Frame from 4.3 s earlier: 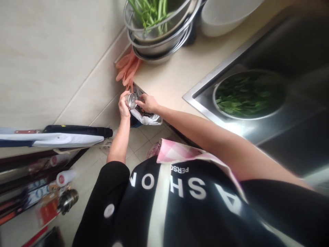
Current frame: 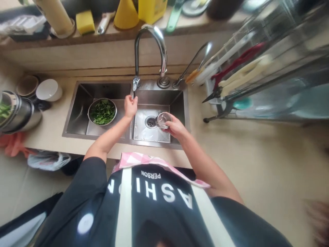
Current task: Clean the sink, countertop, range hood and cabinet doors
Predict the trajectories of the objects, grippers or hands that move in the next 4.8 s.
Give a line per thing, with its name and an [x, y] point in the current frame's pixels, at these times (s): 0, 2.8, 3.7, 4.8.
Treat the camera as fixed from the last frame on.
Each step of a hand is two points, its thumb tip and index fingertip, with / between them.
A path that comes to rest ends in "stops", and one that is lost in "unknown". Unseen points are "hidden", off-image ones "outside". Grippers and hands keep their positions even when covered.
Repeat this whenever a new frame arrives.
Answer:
round metal sink strainer basket: [163, 121] [154, 104] [151, 106] [141, 108]
right hand: [163, 125]/[161, 115] [154, 101]/[154, 100] [151, 102]/[149, 102] [158, 127]/[159, 117]

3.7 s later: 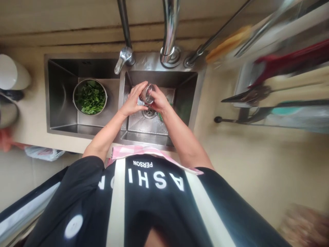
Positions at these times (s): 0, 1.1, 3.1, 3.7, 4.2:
round metal sink strainer basket: [148, 94] [133, 98] [124, 120] stops
green and white striped cloth: [161, 117] [165, 104] [130, 113] [137, 81] [178, 83]
left hand: [150, 111]/[148, 85] [138, 109]/[128, 90] [132, 126]/[119, 112] [133, 127]/[121, 113] [133, 126]/[122, 113]
right hand: [146, 90]/[145, 86] [156, 114]/[158, 101] [130, 101]/[129, 102] [138, 75]/[133, 76] [181, 83]/[184, 79]

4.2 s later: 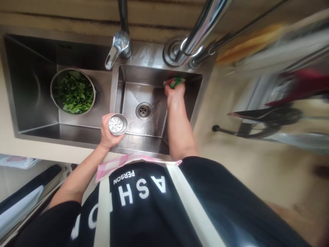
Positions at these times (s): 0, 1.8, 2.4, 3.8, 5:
round metal sink strainer basket: [117, 124] [123, 123] [125, 123] [123, 113] [120, 117]
green and white striped cloth: [175, 82] hidden [155, 122] [165, 139] [123, 134]
left hand: [126, 131]/[113, 116] [130, 130]/[118, 115] [130, 130]/[120, 115] [130, 123]/[120, 105] [129, 127]/[115, 108]

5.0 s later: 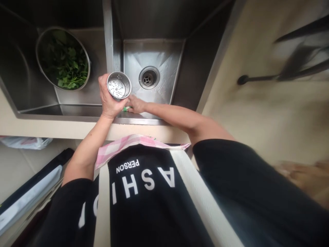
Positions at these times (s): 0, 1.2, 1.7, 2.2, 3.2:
round metal sink strainer basket: [119, 86] [118, 88] [135, 91] [146, 77] [147, 79]
green and white striped cloth: [126, 108] [144, 98] [177, 92] [177, 92] [159, 92]
left hand: [131, 95]/[112, 74] [129, 97]/[111, 75] [146, 101]/[132, 79] [124, 104]/[103, 86] [128, 101]/[122, 92]
right hand: [128, 106]/[124, 103] [148, 106]/[146, 110] [135, 97]/[133, 87] [145, 78]/[152, 74] [152, 85]/[159, 87]

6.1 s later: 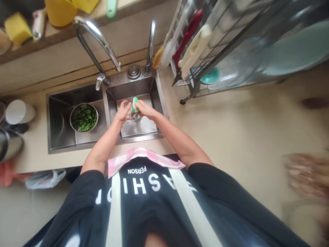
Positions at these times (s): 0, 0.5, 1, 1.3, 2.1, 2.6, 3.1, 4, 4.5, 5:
green and white striped cloth: [135, 105] [136, 112] [135, 120] [134, 110] [112, 111] [155, 127] [163, 128] [176, 129] [163, 83] [174, 106]
left hand: [133, 102]/[128, 102] [132, 111]/[127, 110] [131, 103]/[127, 107] [125, 100]/[123, 104] [102, 100]/[101, 104] [138, 121]/[138, 117] [110, 123]/[110, 123] [102, 130]/[101, 131] [94, 145]/[93, 146] [93, 143]/[91, 144]
right hand: [132, 104]/[134, 104] [144, 95]/[148, 100] unknown

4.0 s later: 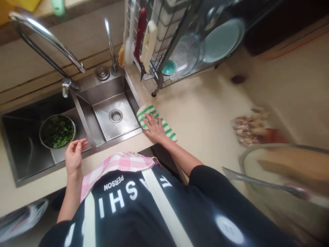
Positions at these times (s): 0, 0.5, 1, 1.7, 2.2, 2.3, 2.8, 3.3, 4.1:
green and white striped cloth: [154, 122] [134, 83] [147, 102] [121, 145] [174, 123] [165, 117] [201, 87] [237, 95] [170, 87]
left hand: [81, 141]/[80, 142] [75, 160]/[74, 162] [73, 158]/[72, 160] [76, 152]/[76, 152] [83, 149]/[82, 149] [86, 148]/[84, 148] [113, 135]/[108, 136] [123, 128]/[117, 130] [131, 133]/[126, 133]
right hand: [144, 130]/[142, 119] [123, 83]/[124, 76] [138, 107]/[138, 98] [119, 156]/[112, 147] [163, 125]/[169, 118] [157, 119]/[161, 110] [193, 86]/[197, 80] [233, 88]/[240, 89] [165, 97]/[164, 89]

